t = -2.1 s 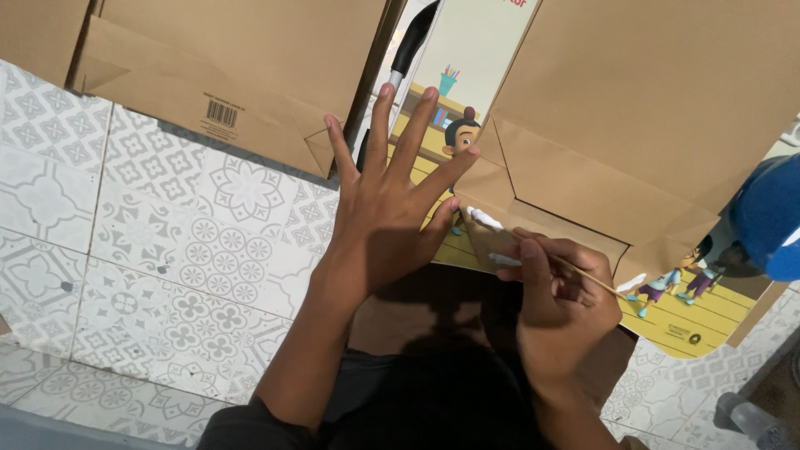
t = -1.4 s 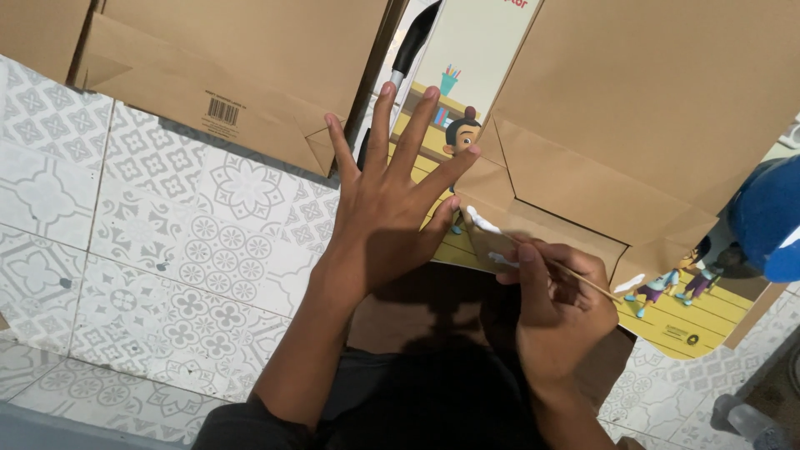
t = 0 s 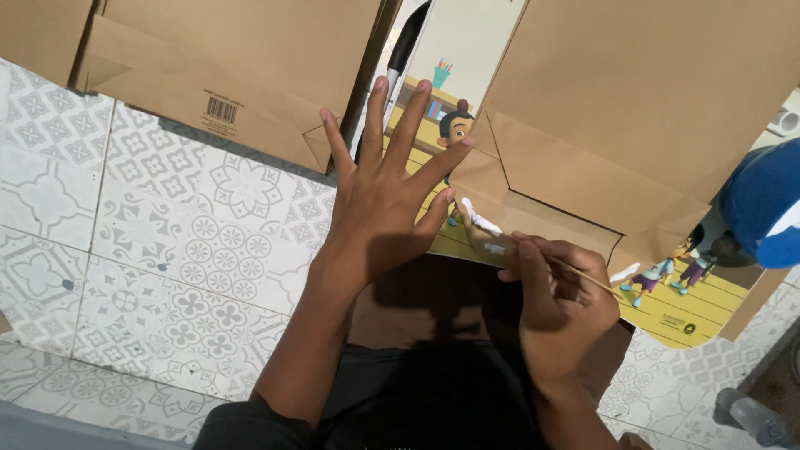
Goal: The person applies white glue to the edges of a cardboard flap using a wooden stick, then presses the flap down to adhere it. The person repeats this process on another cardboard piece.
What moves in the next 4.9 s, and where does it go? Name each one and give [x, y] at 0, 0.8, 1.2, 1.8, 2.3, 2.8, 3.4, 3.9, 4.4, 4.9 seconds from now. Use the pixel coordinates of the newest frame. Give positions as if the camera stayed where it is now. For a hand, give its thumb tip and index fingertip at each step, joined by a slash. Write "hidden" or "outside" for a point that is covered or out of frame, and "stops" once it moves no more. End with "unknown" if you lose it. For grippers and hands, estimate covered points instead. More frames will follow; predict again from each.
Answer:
wooden glue stick: [544, 254] [546, 265] [546, 266] [549, 270] [584, 256] [541, 245] [551, 265] [644, 323] outside outside
left hand: [446, 193]/[470, 146] [446, 194]/[470, 148] [446, 193]/[469, 149] [445, 193]/[468, 149] [446, 192]/[470, 148] [446, 193]/[470, 146] [447, 193]/[469, 147] [443, 193]/[469, 148] [447, 194]/[471, 144] [447, 200]/[491, 151]
right hand: [529, 246]/[540, 241] [528, 259]/[540, 254] [526, 254]/[538, 248] [531, 263]/[542, 258] [574, 246]/[587, 243] [521, 231]/[531, 228] [530, 254]/[541, 249] [636, 294]/[649, 299] outside [774, 261]/[791, 265]

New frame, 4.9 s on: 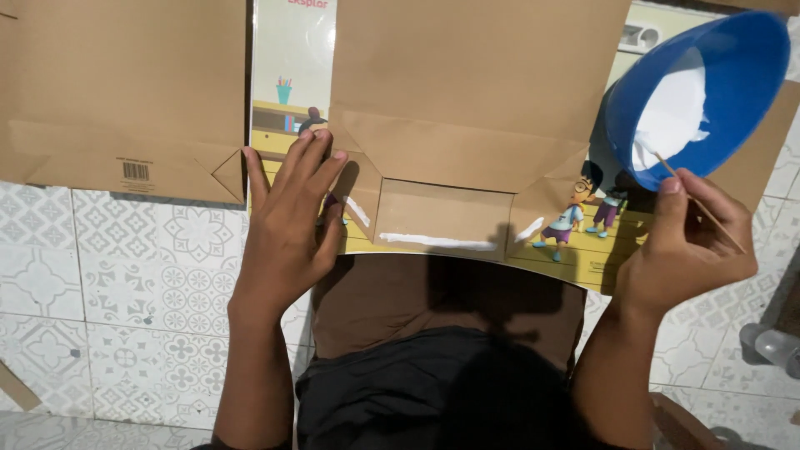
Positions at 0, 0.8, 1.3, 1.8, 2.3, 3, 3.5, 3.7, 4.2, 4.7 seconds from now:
wooden glue stick: [694, 199] [674, 209] stops
brown paper bag: [469, 112] [469, 112] [468, 121] [468, 100] [469, 90] stops
left hand: [333, 205]/[341, 152] [347, 242]/[350, 148] [373, 259]/[332, 143] [364, 205]/[317, 124] [360, 179]/[336, 121] [406, 218]/[394, 155] [411, 220]/[388, 149] [419, 212]/[407, 144] [413, 218]/[381, 143] [407, 220]/[369, 144]
right hand: [672, 179]/[689, 179] [547, 275]/[551, 265] [523, 271]/[526, 252] [528, 240]/[525, 220] [408, 237]/[406, 185] [406, 231]/[406, 171] [419, 229]/[446, 157] [424, 223]/[448, 157] [426, 227]/[448, 156] [433, 230]/[469, 159]

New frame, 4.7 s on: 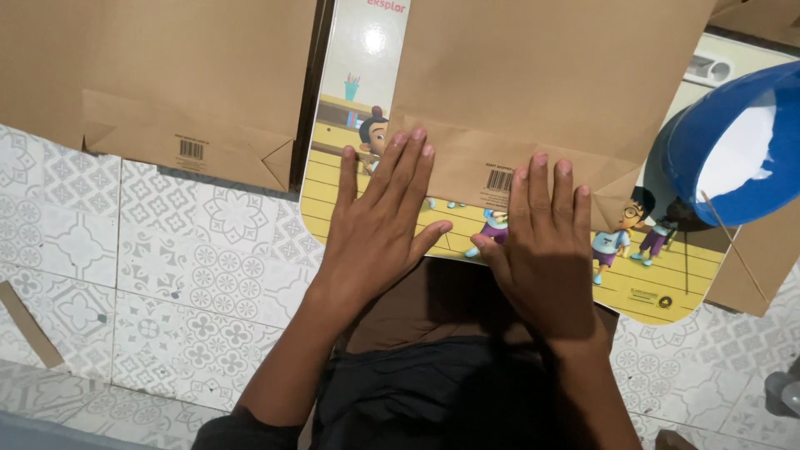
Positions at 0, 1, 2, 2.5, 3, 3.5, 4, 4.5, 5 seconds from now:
left hand: [453, 225]/[426, 147] [511, 200]/[522, 131] [526, 218]/[560, 174] [525, 226]/[575, 177] [535, 233]/[582, 184] [545, 236]/[582, 178] [539, 239]/[581, 180] [547, 240]/[578, 173] [545, 240]/[580, 179]
right hand: [475, 238]/[523, 172] [485, 244]/[548, 178] [516, 256]/[582, 201] [525, 263]/[587, 210] [535, 274]/[596, 225] [512, 256]/[588, 189] [522, 224]/[617, 174] [503, 279]/[573, 214] [518, 282]/[587, 228]

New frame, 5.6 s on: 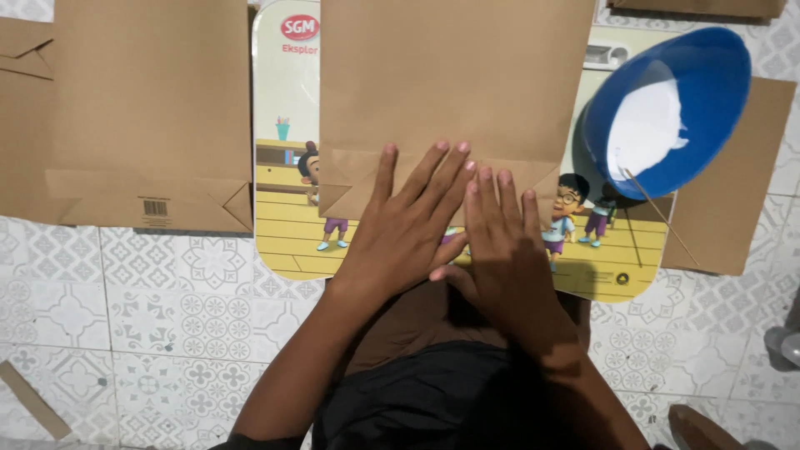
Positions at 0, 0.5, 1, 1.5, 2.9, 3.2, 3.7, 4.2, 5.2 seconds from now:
left hand: [468, 234]/[468, 164] [417, 236]/[383, 161] [406, 238]/[374, 165] [388, 258]/[362, 182] [355, 273]/[336, 214] [351, 272]/[333, 219] [342, 254]/[334, 214] [364, 220]/[353, 197] [466, 217]/[480, 162]
right hand: [429, 270]/[476, 187] [410, 264]/[459, 182] [364, 273]/[387, 180] [361, 280]/[391, 187] [349, 276]/[362, 190] [351, 272]/[363, 187] [353, 271]/[364, 188] [402, 265]/[431, 182] [451, 262]/[494, 190]

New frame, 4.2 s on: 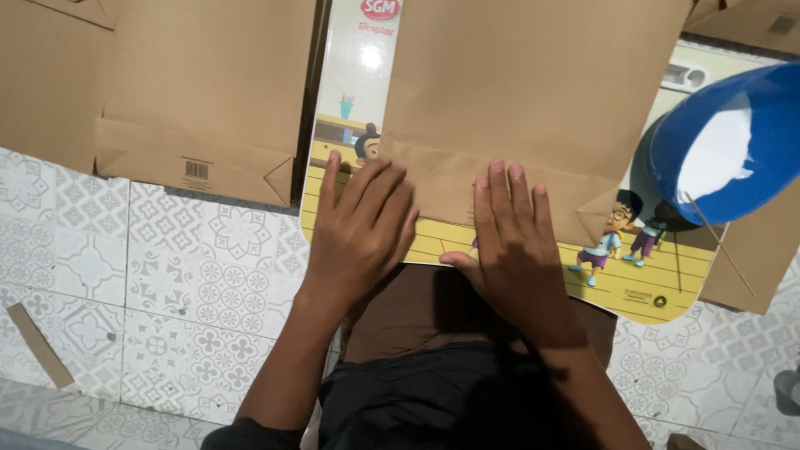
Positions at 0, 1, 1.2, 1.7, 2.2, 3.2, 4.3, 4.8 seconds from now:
left hand: [410, 209]/[404, 184] [513, 220]/[537, 167] [510, 221]/[533, 164] [541, 248]/[568, 186] [541, 253]/[569, 190] [496, 231]/[491, 155] [425, 241]/[412, 169] [408, 256]/[393, 190]
right hand: [440, 259]/[483, 180] [489, 263]/[544, 197] [504, 276]/[558, 212] [515, 282]/[568, 221] [522, 288]/[579, 232] [485, 268]/[531, 203] [399, 264]/[427, 178] [393, 272]/[407, 190]

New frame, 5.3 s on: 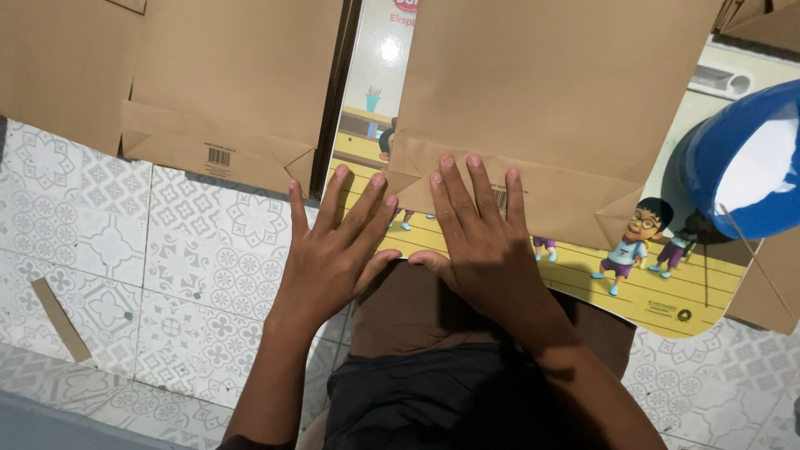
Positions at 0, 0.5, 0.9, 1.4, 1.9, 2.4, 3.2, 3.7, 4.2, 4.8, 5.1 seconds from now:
brown paper bag: [541, 112] [541, 112] [541, 112] [541, 112] [541, 112] [541, 112] [541, 112] [543, 105] [538, 123] [385, 98] [151, 97]
left hand: [398, 255]/[393, 200] [388, 240]/[384, 207] [464, 216]/[482, 170] [479, 210]/[478, 146] [527, 232]/[549, 178] [530, 246]/[584, 194] [530, 237]/[566, 166] [420, 149]/[389, 99] [422, 149]/[390, 102] [229, 172]/[180, 138] [13, 130]/outside
right hand: [406, 261]/[436, 176] [434, 258]/[475, 179] [452, 253]/[491, 182] [506, 257]/[548, 201] [517, 271]/[568, 215] [530, 291]/[580, 235] [550, 319]/[599, 270] [613, 241]/[664, 209] [609, 237]/[619, 209] [472, 231]/[495, 185] [275, 170]/[298, 131]

